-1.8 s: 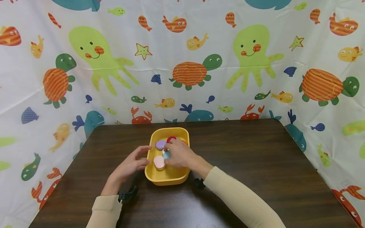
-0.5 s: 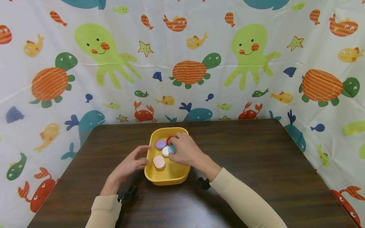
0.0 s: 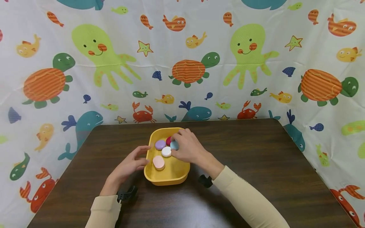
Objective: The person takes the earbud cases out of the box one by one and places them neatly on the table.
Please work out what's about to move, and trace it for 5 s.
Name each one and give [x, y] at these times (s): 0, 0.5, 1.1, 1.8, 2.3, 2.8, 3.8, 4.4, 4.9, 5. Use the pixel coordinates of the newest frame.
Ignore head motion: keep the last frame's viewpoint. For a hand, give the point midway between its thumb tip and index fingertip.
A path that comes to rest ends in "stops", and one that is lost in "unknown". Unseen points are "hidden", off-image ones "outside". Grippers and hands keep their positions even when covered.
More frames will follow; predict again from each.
light blue earbud case: [175, 145] [181, 139] [189, 134] [194, 131] [194, 133] [195, 136] [195, 140] [194, 142] stops
right hand: [161, 146] [166, 139] [174, 133] [179, 130] [181, 132] [183, 135] [183, 140] stops

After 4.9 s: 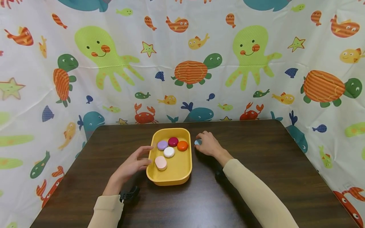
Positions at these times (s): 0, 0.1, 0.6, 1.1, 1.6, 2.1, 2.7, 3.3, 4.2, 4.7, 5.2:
right hand: [184, 142] [184, 141] [184, 138] [180, 135] [176, 136] [171, 140] [164, 146] [158, 151] [150, 157] [148, 160] [149, 161]

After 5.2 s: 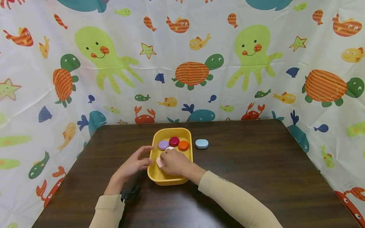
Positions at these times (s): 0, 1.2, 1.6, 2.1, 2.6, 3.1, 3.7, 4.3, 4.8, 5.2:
pale pink earbud case: [160, 163] [161, 165] [162, 166] [162, 162] [163, 160] [163, 158] [167, 151] [174, 144] [182, 138] [188, 134]
right hand: [151, 163] [151, 166] [151, 165] [151, 162] [151, 160] [150, 159] [153, 152] [161, 145] [168, 140] [174, 136]

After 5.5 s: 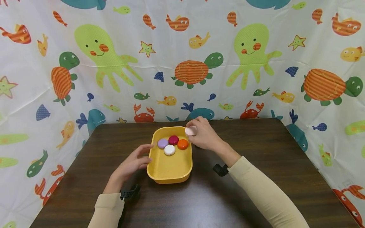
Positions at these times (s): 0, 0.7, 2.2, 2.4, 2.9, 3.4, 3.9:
pale pink earbud case: [190, 131] [197, 129] [209, 133] [210, 134] [210, 137] [211, 140] [211, 141]
right hand: [177, 132] [183, 130] [196, 133] [197, 134] [197, 137] [198, 139] [198, 141]

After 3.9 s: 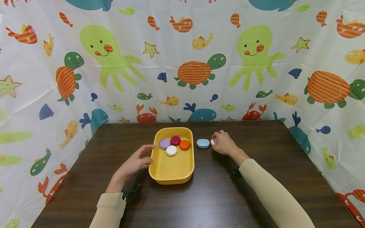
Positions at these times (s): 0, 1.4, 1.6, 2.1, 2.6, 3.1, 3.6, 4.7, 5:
right hand: [200, 142] [199, 136] [199, 136] [195, 136] [190, 135] [185, 136] [179, 137] [167, 141] [165, 142]

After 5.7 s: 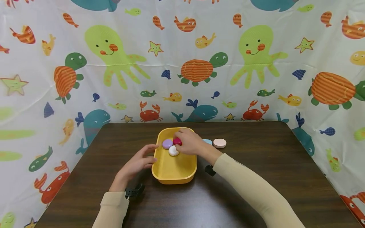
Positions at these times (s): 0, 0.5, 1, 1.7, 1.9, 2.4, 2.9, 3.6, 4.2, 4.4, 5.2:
right hand: [164, 143] [161, 145] [158, 148] [158, 152] [158, 153] [159, 155] [159, 156] [158, 156] [160, 154] [160, 153] [164, 150]

